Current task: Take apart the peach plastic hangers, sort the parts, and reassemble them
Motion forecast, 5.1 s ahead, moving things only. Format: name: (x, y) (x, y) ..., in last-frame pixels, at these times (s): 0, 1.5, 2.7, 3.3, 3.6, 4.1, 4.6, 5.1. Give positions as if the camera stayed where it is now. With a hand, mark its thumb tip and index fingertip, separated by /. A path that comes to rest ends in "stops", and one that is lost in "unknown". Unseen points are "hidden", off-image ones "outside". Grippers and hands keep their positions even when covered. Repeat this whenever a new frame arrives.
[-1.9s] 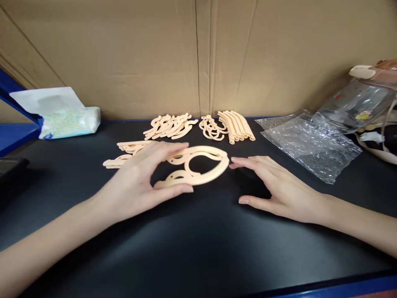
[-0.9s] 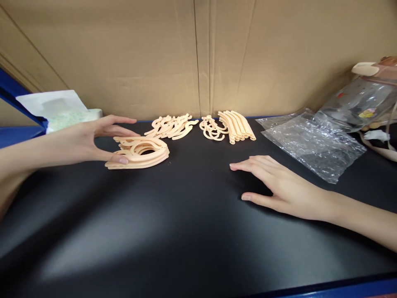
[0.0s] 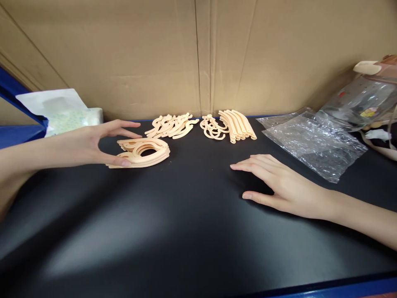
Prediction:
notched peach hanger end piece: hidden hidden hidden (180, 140) (180, 139) (180, 139) (179, 144) (193, 181)
left hand: (135, 160)/(138, 127) (139, 163)/(139, 123) (195, 202)/(207, 176) (195, 203)/(207, 177) (195, 204)/(206, 177) (195, 202)/(206, 176) (194, 202)/(206, 177) (181, 181)/(200, 172)
right hand: (245, 195)/(230, 170) (245, 195)/(230, 170) (194, 149)/(186, 140) (186, 144)/(179, 133) (187, 135)/(175, 126) (175, 118)/(178, 123) (187, 142)/(186, 143) (204, 188)/(197, 184)

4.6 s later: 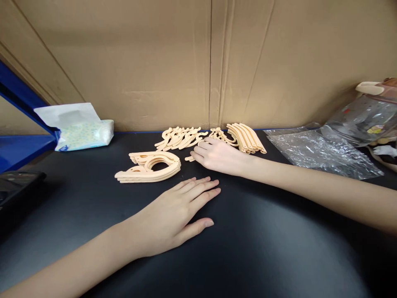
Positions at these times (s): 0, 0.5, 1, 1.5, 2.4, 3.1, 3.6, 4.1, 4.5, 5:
notched peach hanger end piece: (192, 158) (212, 200) (217, 222) (219, 221) (222, 219) stops
notched peach hanger end piece: hidden (214, 182) (222, 221) (225, 222) (230, 221) stops
peach hanger hook: hidden hidden hidden hidden (225, 138) (227, 195) (231, 194) stops
left hand: (211, 221)/(220, 193) (198, 200)/(218, 190) (202, 203)/(220, 193) stops
right hand: (199, 156)/(197, 156) (221, 207)/(212, 200) (226, 162)/(218, 149) (220, 143)/(222, 141) (230, 140)/(220, 126) (230, 196)/(222, 189) (254, 138)/(249, 135) (262, 135)/(255, 137) (257, 134)/(252, 136) (261, 135)/(258, 137)

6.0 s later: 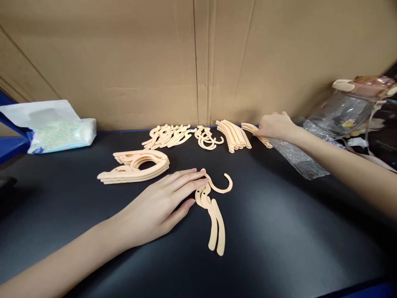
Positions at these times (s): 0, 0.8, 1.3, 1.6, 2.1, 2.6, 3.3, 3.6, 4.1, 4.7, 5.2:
notched peach hanger end piece: (211, 214) (221, 235) stops
notched peach hanger end piece: (219, 215) (230, 239) stops
peach hanger hook: (219, 190) (233, 217) (234, 218) (234, 218) (234, 218) (234, 218) (234, 218) (234, 218) (243, 222) (252, 216) (220, 155)
curved slotted peach hanger arm: (258, 135) (226, 162) (217, 178) (217, 178) (210, 178) (210, 178) (210, 178) (211, 178) (211, 177) (211, 179) (217, 191)
curved slotted peach hanger arm: (257, 130) (220, 152) (213, 164) (217, 169) (215, 174) stops
left hand: (190, 199)/(209, 184) (201, 220)/(222, 208) (187, 193)/(198, 191) (189, 187)/(199, 170) (191, 187)/(196, 179) (192, 188)/(195, 179) (192, 186)/(194, 179) (191, 185)/(193, 180) (196, 179)/(193, 179) (193, 175)/(191, 177) (199, 182)/(197, 177)
right hand: (256, 134)/(265, 137) (224, 159)/(228, 162) (217, 171)/(223, 172) (222, 173)/(223, 172) (222, 181)/(218, 176) (223, 180)/(219, 176) (222, 179)/(220, 175) (223, 180)/(220, 174) (230, 193)/(226, 192) (239, 194)/(230, 194) (236, 162)/(244, 175)

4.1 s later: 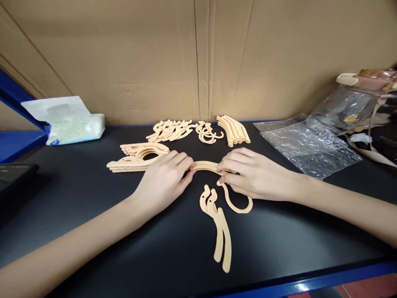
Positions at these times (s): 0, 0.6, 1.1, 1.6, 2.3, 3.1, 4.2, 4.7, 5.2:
peach hanger hook: (237, 209) (245, 203) (218, 147) (219, 147) (224, 148) (215, 156) (216, 161) (221, 160) (218, 161)
curved slotted peach hanger arm: (208, 167) (209, 169) (214, 180) (208, 180) (195, 186) (186, 186) (186, 185) (182, 187) (184, 184)
left hand: (195, 169)/(192, 170) (192, 165)/(190, 167) (197, 172)/(196, 168) (188, 156)/(191, 158) (202, 175)/(209, 182) (212, 191)/(197, 201) (210, 193)/(207, 195) (210, 192)/(201, 196) (210, 191)/(203, 195)
right hand: (225, 182)/(222, 182) (233, 182)/(225, 183) (232, 153)/(240, 166) (229, 154)/(220, 149) (222, 176)/(212, 165) (217, 186)/(217, 183) (218, 190)/(214, 186) (217, 191)/(216, 192) (217, 189)/(214, 186)

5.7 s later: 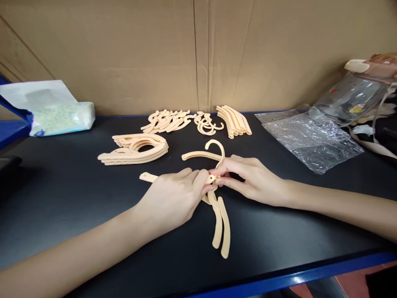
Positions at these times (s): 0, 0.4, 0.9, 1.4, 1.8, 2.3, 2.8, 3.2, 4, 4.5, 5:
peach hanger hook: (221, 150) (221, 150) (220, 144) (191, 135) (191, 134) (209, 147) (214, 155) (212, 152) (202, 129) (200, 145) (233, 147)
curved slotted peach hanger arm: (178, 181) (177, 182) (175, 180) (175, 188) (168, 189) (176, 195) (176, 201) (181, 198) (196, 171) (195, 182) (212, 189)
curved slotted peach hanger arm: (206, 154) (206, 154) (206, 154) (216, 155) (229, 171) (230, 176) (232, 179) (233, 178) (232, 163) (243, 160) (241, 154)
left hand: (212, 183)/(201, 190) (208, 184)/(197, 193) (204, 177)/(196, 183) (197, 166)/(194, 167) (196, 160)/(197, 166) (207, 172)/(214, 171) (209, 183)/(214, 185) (211, 184)/(207, 190) (205, 171)/(206, 156) (197, 184)/(213, 174) (210, 190)/(225, 180)
right hand: (217, 180)/(212, 181) (217, 182)/(211, 178) (218, 176)/(212, 165) (228, 152)/(224, 157) (229, 163)/(241, 169) (231, 171)/(247, 179) (233, 185)/(241, 182) (234, 183)/(243, 181) (233, 161)/(249, 169) (241, 145)/(248, 140) (234, 155)/(230, 124)

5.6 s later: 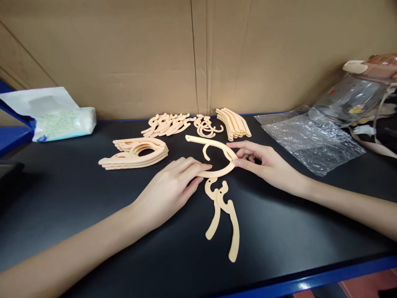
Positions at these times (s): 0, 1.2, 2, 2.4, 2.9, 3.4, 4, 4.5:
notched peach hanger end piece: (216, 207) (198, 189) (189, 176) (184, 163) (187, 173) (187, 183) (190, 185) (194, 188)
peach hanger hook: (210, 146) (218, 152) (218, 154) stops
curved slotted peach hanger arm: (210, 174) (218, 171) (219, 172) (218, 173) (220, 177) (219, 178) (220, 180) (220, 182)
curved slotted peach hanger arm: (214, 143) (219, 150) (219, 152) (218, 152) stops
left hand: (202, 177)/(211, 170) (195, 196)/(208, 187) (178, 174)/(194, 176) (191, 164)/(174, 179) (187, 172)/(176, 186) (200, 185)/(183, 191) (199, 188)/(186, 195) (199, 191)/(187, 198)
right hand: (232, 160)/(224, 149) (240, 166)/(233, 165) (235, 175)/(233, 174) (236, 175)/(231, 174) (235, 178)/(232, 176) (236, 179)/(233, 178) stops

